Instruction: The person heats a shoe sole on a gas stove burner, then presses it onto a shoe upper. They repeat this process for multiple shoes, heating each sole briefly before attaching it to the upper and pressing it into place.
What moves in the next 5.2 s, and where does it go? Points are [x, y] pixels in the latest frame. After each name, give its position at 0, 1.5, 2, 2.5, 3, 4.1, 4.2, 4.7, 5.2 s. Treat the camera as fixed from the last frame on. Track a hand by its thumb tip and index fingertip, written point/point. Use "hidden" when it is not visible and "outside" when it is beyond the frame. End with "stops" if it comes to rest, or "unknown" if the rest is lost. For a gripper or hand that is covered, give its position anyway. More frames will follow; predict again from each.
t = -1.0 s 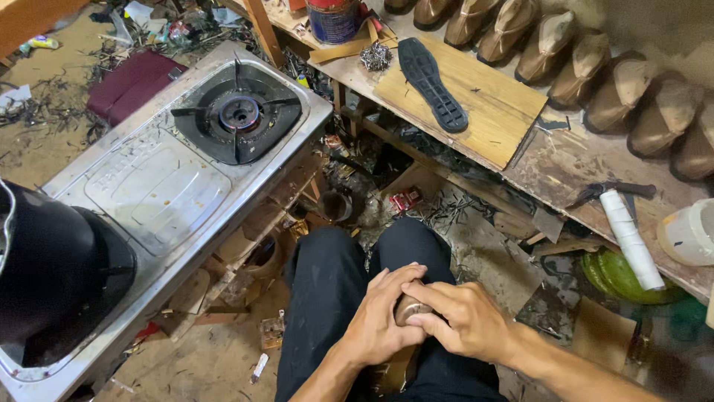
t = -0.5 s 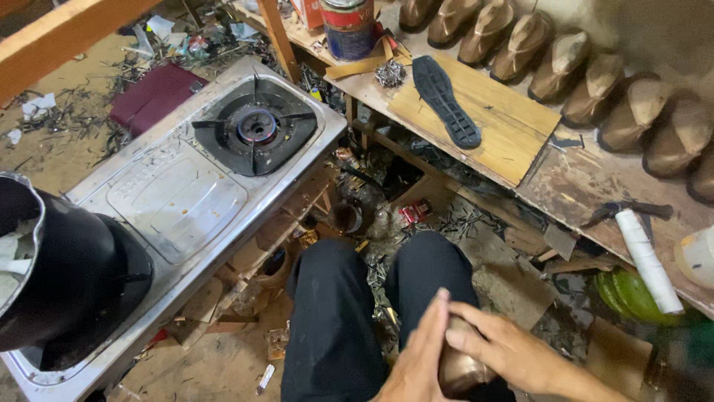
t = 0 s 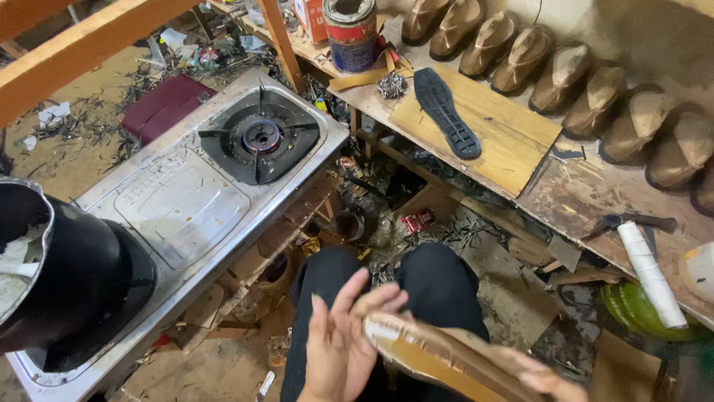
brown shoe upper on a last: [448, 360] [221, 92] [296, 138] [298, 109] [210, 127] [387, 339] stops
black rubber shoe sole: [446, 113] [446, 113] [446, 113] [446, 113] [446, 113] [405, 134] [365, 204] [304, 228] [297, 116]
left hand: [318, 300]/[374, 280] [327, 243]/[317, 248] [322, 242]/[313, 247] [334, 244]/[323, 247] [321, 244]/[290, 217] [381, 303]/[386, 279] [348, 273]/[354, 255] [310, 233]/[329, 230] [332, 238]/[325, 229]
right hand: [514, 356]/[480, 336] [225, 80]/[226, 71] [286, 112]/[292, 107] [303, 95]/[306, 87] [225, 117]/[223, 105] [423, 133]/[413, 115] [391, 192]/[378, 181] [332, 246]/[336, 218] [324, 131]/[335, 126]

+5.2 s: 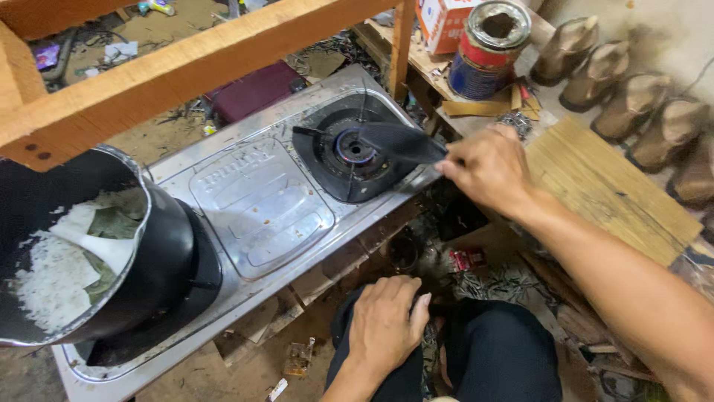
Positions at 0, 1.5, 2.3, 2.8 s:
black rubber shoe sole: [408, 144] [403, 148] outside outside
left hand: [427, 298]/[418, 283] [427, 302]/[414, 300] outside/[458, 380] outside/[449, 397]
right hand: [436, 170]/[448, 166] [422, 166]/[435, 144] outside outside

